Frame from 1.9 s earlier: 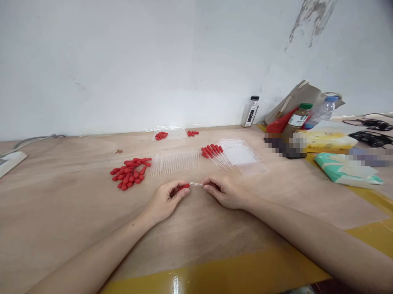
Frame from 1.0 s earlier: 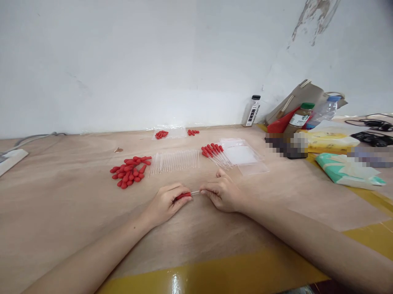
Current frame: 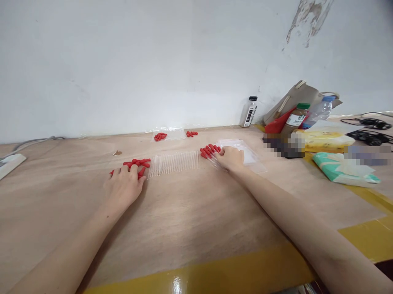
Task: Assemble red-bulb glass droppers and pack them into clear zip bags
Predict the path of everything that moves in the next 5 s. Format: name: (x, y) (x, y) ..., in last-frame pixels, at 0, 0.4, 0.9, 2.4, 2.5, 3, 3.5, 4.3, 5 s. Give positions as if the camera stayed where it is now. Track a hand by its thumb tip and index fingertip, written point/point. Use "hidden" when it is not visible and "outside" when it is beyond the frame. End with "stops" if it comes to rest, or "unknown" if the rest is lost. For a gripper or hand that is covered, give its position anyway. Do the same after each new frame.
red rubber bulb: (217, 149) (197, 155) stops
red rubber bulb: hidden hidden hidden (167, 175) (173, 179) (178, 182) (183, 183) (187, 191) (190, 195)
clear glass dropper tube: hidden hidden hidden (202, 148) (208, 153) (202, 181) (195, 182) (198, 189) (198, 194)
left hand: (143, 176)/(137, 175) (142, 178)/(137, 175) (142, 176)/(136, 175) (162, 177)/(167, 172) (170, 182)/(175, 179) (180, 183)/(183, 183) (186, 186)/(186, 186) (189, 194)/(192, 193) (189, 198)/(194, 193)
right hand: (218, 153)/(220, 158) (213, 155)/(219, 159) (201, 162)/(206, 166) (204, 150)/(206, 156) (209, 153)/(211, 159) (216, 181)/(215, 183) (212, 186)/(201, 184) (208, 187)/(205, 189) (204, 190)/(205, 200)

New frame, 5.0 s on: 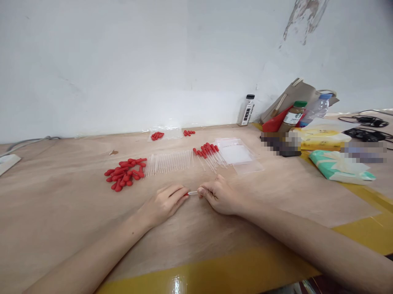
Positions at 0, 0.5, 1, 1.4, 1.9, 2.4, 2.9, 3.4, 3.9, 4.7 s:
red rubber bulb: (185, 194) (199, 145) hidden hidden hidden hidden hidden hidden hidden hidden
clear glass dropper tube: (193, 193) (207, 155) hidden hidden hidden hidden hidden hidden hidden hidden
red rubber bulb: hidden hidden hidden hidden (139, 174) (167, 176) (178, 186) (184, 192) (185, 192) (188, 195)
clear glass dropper tube: hidden hidden hidden hidden (199, 144) (210, 166) (198, 182) (193, 189) (194, 190) (193, 194)
left hand: (185, 197)/(190, 192) (174, 186)/(175, 182) (173, 186)/(174, 185) (155, 173)/(153, 173) (146, 175)/(142, 173) (162, 182)/(169, 171) (181, 188)/(183, 188) (184, 194)/(188, 192) (186, 196)/(190, 194) (186, 198)/(192, 193)
right hand: (200, 189)/(201, 199) (207, 158)/(208, 161) (199, 156)/(203, 157) (195, 157)/(196, 157) (203, 149)/(202, 151) (215, 170)/(210, 168) (205, 182)/(199, 184) (202, 188)/(194, 188) (203, 190)/(195, 191) (197, 195)/(195, 198)

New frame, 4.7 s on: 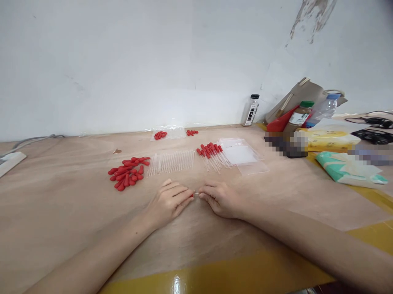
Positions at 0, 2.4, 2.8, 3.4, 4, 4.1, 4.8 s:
clear glass dropper tube: hidden (213, 164) (214, 167) (215, 166) (213, 165) (214, 165) (199, 172)
pile of red rubber bulbs: (128, 172) hidden (150, 168) (149, 168) (151, 168) (152, 168) (147, 168)
right hand: (201, 195)/(198, 198) (213, 166)/(213, 169) (213, 169)/(216, 171) (214, 168)/(216, 171) (214, 168)/(213, 168) (214, 168)/(213, 168) (208, 174)/(202, 174)

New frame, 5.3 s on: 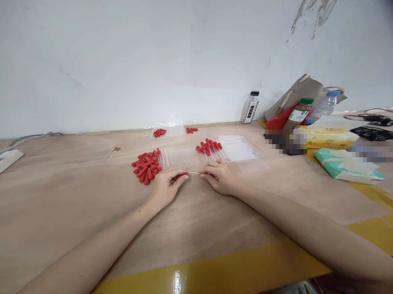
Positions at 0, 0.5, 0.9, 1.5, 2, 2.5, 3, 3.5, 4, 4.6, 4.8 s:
red rubber bulb: (183, 175) (188, 181) (185, 183) (194, 162) hidden hidden hidden hidden hidden hidden hidden
clear glass dropper tube: (196, 173) (196, 178) (196, 181) (205, 167) hidden hidden hidden hidden hidden hidden hidden
red rubber bulb: hidden hidden hidden hidden hidden hidden hidden hidden (145, 164) (185, 173) (185, 175)
clear glass dropper tube: hidden hidden hidden hidden hidden hidden hidden (207, 149) (207, 163) (196, 172) (196, 174)
left hand: (188, 177)/(189, 175) (190, 182)/(194, 182) (192, 186)/(193, 184) (177, 176)/(187, 167) (181, 180)/(186, 176) (170, 170)/(169, 171) (151, 162)/(149, 163) (150, 162)/(150, 162) (151, 158)/(153, 156) (186, 176)/(188, 174) (187, 177)/(189, 175)
right hand: (203, 174)/(199, 175) (204, 176)/(198, 177) (201, 180)/(198, 182) (209, 167)/(209, 171) (203, 150)/(203, 151) (199, 155)/(199, 157) (198, 156)/(199, 155) (208, 152)/(209, 156) (212, 165)/(206, 167) (206, 174)/(201, 174) (205, 175)/(202, 176)

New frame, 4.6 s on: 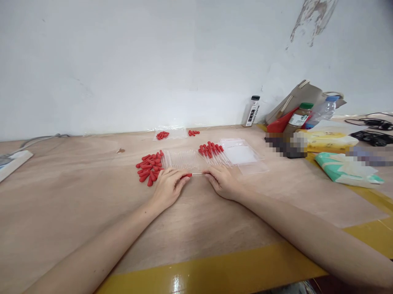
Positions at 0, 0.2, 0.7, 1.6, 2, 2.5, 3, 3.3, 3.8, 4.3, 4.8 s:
red rubber bulb: (187, 175) (188, 176) (188, 180) (187, 184) (189, 183) (211, 152) hidden hidden hidden hidden hidden
clear glass dropper tube: (198, 174) (198, 176) (197, 178) (197, 183) (196, 182) (218, 162) hidden hidden hidden hidden hidden
red rubber bulb: hidden hidden hidden hidden hidden hidden hidden hidden hidden (158, 169) (186, 174)
clear glass dropper tube: hidden hidden hidden hidden hidden hidden hidden hidden hidden (207, 159) (204, 170)
left hand: (188, 178)/(190, 175) (189, 179)/(191, 177) (189, 181)/(191, 181) (190, 184)/(191, 184) (191, 184)/(192, 183) (184, 183)/(188, 173) (184, 184)/(186, 175) (184, 184)/(186, 176) (165, 169)/(158, 167) (165, 166)/(163, 167) (183, 179)/(185, 174)
right hand: (207, 176)/(203, 175) (207, 176)/(204, 178) (205, 178)/(201, 180) (205, 181)/(204, 187) (201, 181)/(202, 186) (218, 157)/(217, 158) (222, 154)/(220, 153) (204, 155)/(203, 158) (201, 157)/(201, 158) (208, 166)/(209, 166) (213, 172)/(209, 172)

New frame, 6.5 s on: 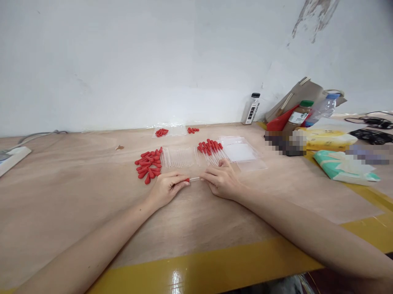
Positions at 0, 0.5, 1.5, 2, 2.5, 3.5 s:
left hand: (188, 183)/(192, 180) (190, 184)/(191, 182) (186, 186)/(194, 182) (187, 185)/(195, 180) (168, 172)/(159, 167) (183, 176)/(185, 173)
right hand: (207, 177)/(202, 179) (201, 179)/(201, 182) (212, 150)/(213, 154) (200, 152)/(205, 155) (198, 156)/(200, 157) (211, 169)/(204, 166)

